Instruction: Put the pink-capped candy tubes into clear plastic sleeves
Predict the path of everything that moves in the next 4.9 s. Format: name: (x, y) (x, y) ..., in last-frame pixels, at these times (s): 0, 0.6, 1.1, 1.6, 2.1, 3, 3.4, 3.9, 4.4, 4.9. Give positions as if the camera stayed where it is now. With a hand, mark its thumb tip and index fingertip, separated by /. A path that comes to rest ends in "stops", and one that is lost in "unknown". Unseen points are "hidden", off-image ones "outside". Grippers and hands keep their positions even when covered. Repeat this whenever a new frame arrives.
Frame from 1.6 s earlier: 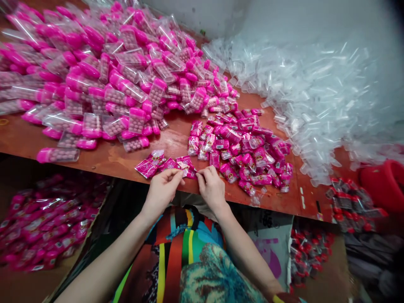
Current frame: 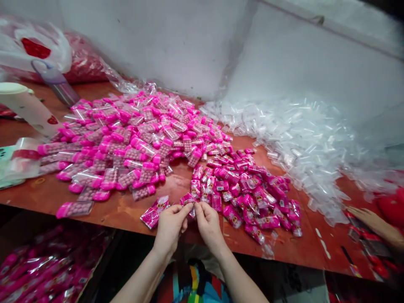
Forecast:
pink-capped candy tube: hidden (197, 162) (200, 198) (221, 220) (208, 224) (201, 227) (201, 227) (197, 220) (196, 220) hidden
pink printed plastic sleeve: (190, 203) (179, 191) (178, 191) (194, 207) (194, 212) (190, 212) (193, 211) (194, 213) (192, 214) hidden
left hand: (193, 204)/(187, 219) (181, 192)/(177, 204) (181, 193)/(171, 203) (197, 210)/(190, 216) (196, 212)/(195, 222) (199, 216)/(197, 231) (201, 222)/(195, 236) (201, 222)/(196, 236) (202, 221)/(198, 234) (180, 218)/(180, 216)
right hand: (196, 204)/(195, 216) (191, 161)/(198, 162) (196, 194)/(194, 190) (217, 223)/(215, 211) (206, 225)/(210, 211) (199, 232)/(198, 207) (198, 231)/(198, 206) (200, 228)/(200, 214) (201, 228)/(202, 219) (190, 220)/(189, 210)

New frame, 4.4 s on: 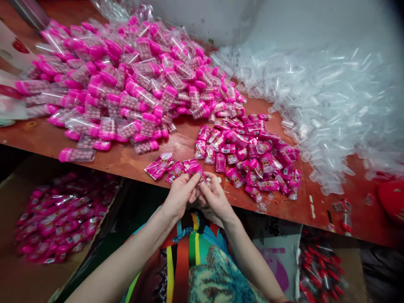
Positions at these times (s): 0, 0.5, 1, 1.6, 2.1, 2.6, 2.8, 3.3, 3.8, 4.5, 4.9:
pink-capped candy tube: hidden hidden hidden hidden (163, 132) (194, 151) (199, 164) (200, 175) (203, 178) stops
pink printed plastic sleeve: hidden (187, 169) (189, 167) (188, 168) (154, 162) (164, 152) (173, 155) (190, 159) (192, 163) (196, 163) (197, 165)
left hand: (204, 176)/(199, 187) (181, 172)/(181, 171) (190, 170)/(184, 181) (189, 169)/(186, 184) (163, 164)/(163, 174) (168, 155)/(162, 160) (174, 156)/(167, 162) (191, 161)/(188, 165) (194, 163)/(190, 174) (204, 172)/(202, 179) (206, 174)/(202, 183)
right hand: (202, 182)/(203, 175) (190, 176)/(190, 168) (196, 175)/(202, 159) (198, 168)/(194, 163) (161, 139)/(160, 125) (197, 158)/(196, 149) (204, 167)/(205, 158) (204, 172)/(202, 167) (208, 176)/(209, 169) (204, 179)/(208, 166) (205, 174)/(202, 166)

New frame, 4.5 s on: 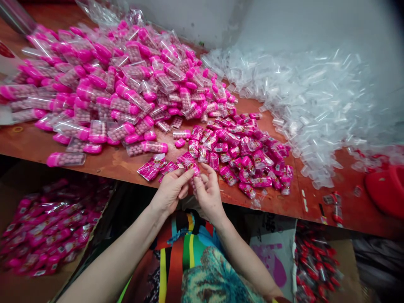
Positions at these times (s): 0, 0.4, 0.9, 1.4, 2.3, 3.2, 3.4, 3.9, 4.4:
pink printed plastic sleeve: (188, 162) (189, 164) (193, 166) (195, 172) hidden hidden hidden hidden hidden
pink-capped candy tube: (155, 147) (155, 147) (155, 147) (155, 147) (155, 147) (155, 147) (155, 147) (148, 147) (196, 167)
pink printed plastic sleeve: hidden hidden hidden hidden (182, 167) (178, 161) (175, 164) (149, 166) (155, 162)
left hand: (196, 171)/(194, 178) (198, 172)/(195, 182) (201, 175)/(197, 186) (198, 171)/(193, 184) (184, 172)/(187, 178) (182, 161)/(177, 174) (177, 162)/(175, 177) (160, 165)/(158, 180) (160, 163)/(157, 175)
right hand: (196, 177)/(200, 165) (197, 172)/(195, 165) (202, 177)/(202, 167) (200, 185)/(199, 171) (223, 157)/(216, 150) (187, 162)/(187, 159) (186, 165)/(182, 161) (153, 150)/(150, 142) (198, 170)/(197, 162)

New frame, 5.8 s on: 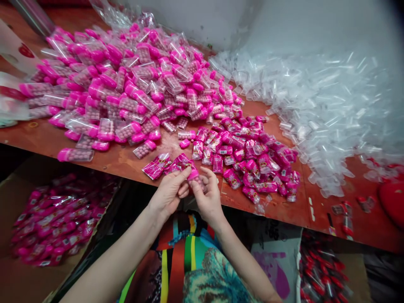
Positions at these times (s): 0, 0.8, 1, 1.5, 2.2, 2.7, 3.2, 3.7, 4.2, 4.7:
pink-capped candy tube: (196, 178) (190, 173) (187, 172) (184, 171) (184, 168) (192, 171) (219, 155) hidden hidden hidden
pink printed plastic sleeve: (185, 163) (186, 166) (183, 167) (182, 167) (181, 166) (190, 167) (219, 155) hidden hidden hidden
pink-capped candy tube: (145, 149) (145, 149) (145, 149) (145, 149) (145, 149) (145, 149) (145, 149) (145, 149) (144, 149) (183, 147)
left hand: (193, 169)/(191, 180) (191, 172)/(188, 185) (191, 173)/(191, 186) (189, 170)/(189, 183) (190, 168)/(188, 170) (193, 164)/(185, 152) (185, 168)/(183, 159) (156, 164)/(159, 162) (136, 155)/(138, 151) (162, 158)/(168, 159)
right hand: (193, 182)/(199, 170) (192, 177)/(195, 168) (192, 175)/(192, 169) (192, 174)/(193, 165) (190, 173)/(192, 166) (198, 176)/(197, 165) (225, 158)/(224, 153) (181, 146)/(176, 144) (152, 146)/(146, 144) (177, 141)/(178, 138)

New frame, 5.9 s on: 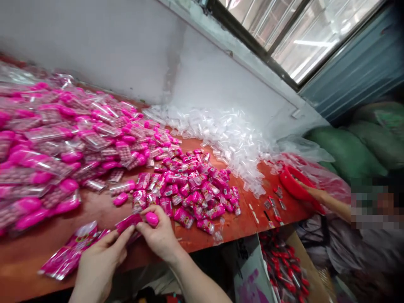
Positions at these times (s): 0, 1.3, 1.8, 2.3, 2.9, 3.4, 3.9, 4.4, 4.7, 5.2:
pink-capped candy tube: (148, 221) (150, 240) (152, 238) (148, 243) (146, 241) (144, 243) (143, 244) (146, 240) (147, 228) (155, 230)
pink printed plastic sleeve: (129, 222) (129, 226) (128, 228) (130, 228) (131, 232) (134, 232) (138, 234) (143, 235) (144, 226) (152, 235)
right hand: (137, 224)/(142, 215) (152, 229)/(149, 220) (154, 228)/(152, 218) (147, 236)/(149, 220) (140, 251)/(146, 220) (145, 247)/(147, 224) (149, 247)/(149, 225) (149, 250)/(145, 232) (150, 244)/(151, 223) (152, 231)/(149, 221)

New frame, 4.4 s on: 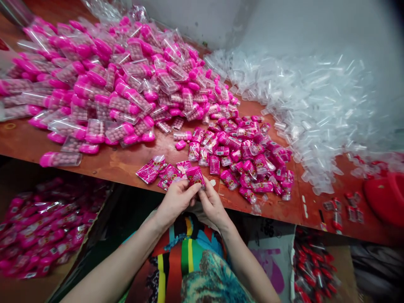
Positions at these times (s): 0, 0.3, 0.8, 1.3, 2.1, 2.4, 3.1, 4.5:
pink-capped candy tube: (196, 180) (197, 172) (204, 176) (197, 173) (201, 173) (255, 139) hidden hidden
pink printed plastic sleeve: (195, 176) (196, 169) (203, 178) (196, 176) (201, 175) (256, 140) hidden hidden
pink printed plastic sleeve: hidden hidden hidden hidden hidden (170, 173) (183, 169) (148, 162)
left hand: (201, 183)/(195, 198) (203, 178)/(197, 190) (204, 185)/(202, 192) (199, 182)/(201, 169) (192, 177)/(193, 170) (175, 181)/(177, 179) (188, 176)/(188, 174) (159, 160)/(150, 174)
right hand: (199, 188)/(196, 174) (200, 185)/(200, 169) (204, 176)/(202, 166) (200, 174)/(195, 163) (205, 168)/(201, 162) (243, 142)/(249, 129) (192, 174)/(189, 173) (190, 139)/(186, 136)

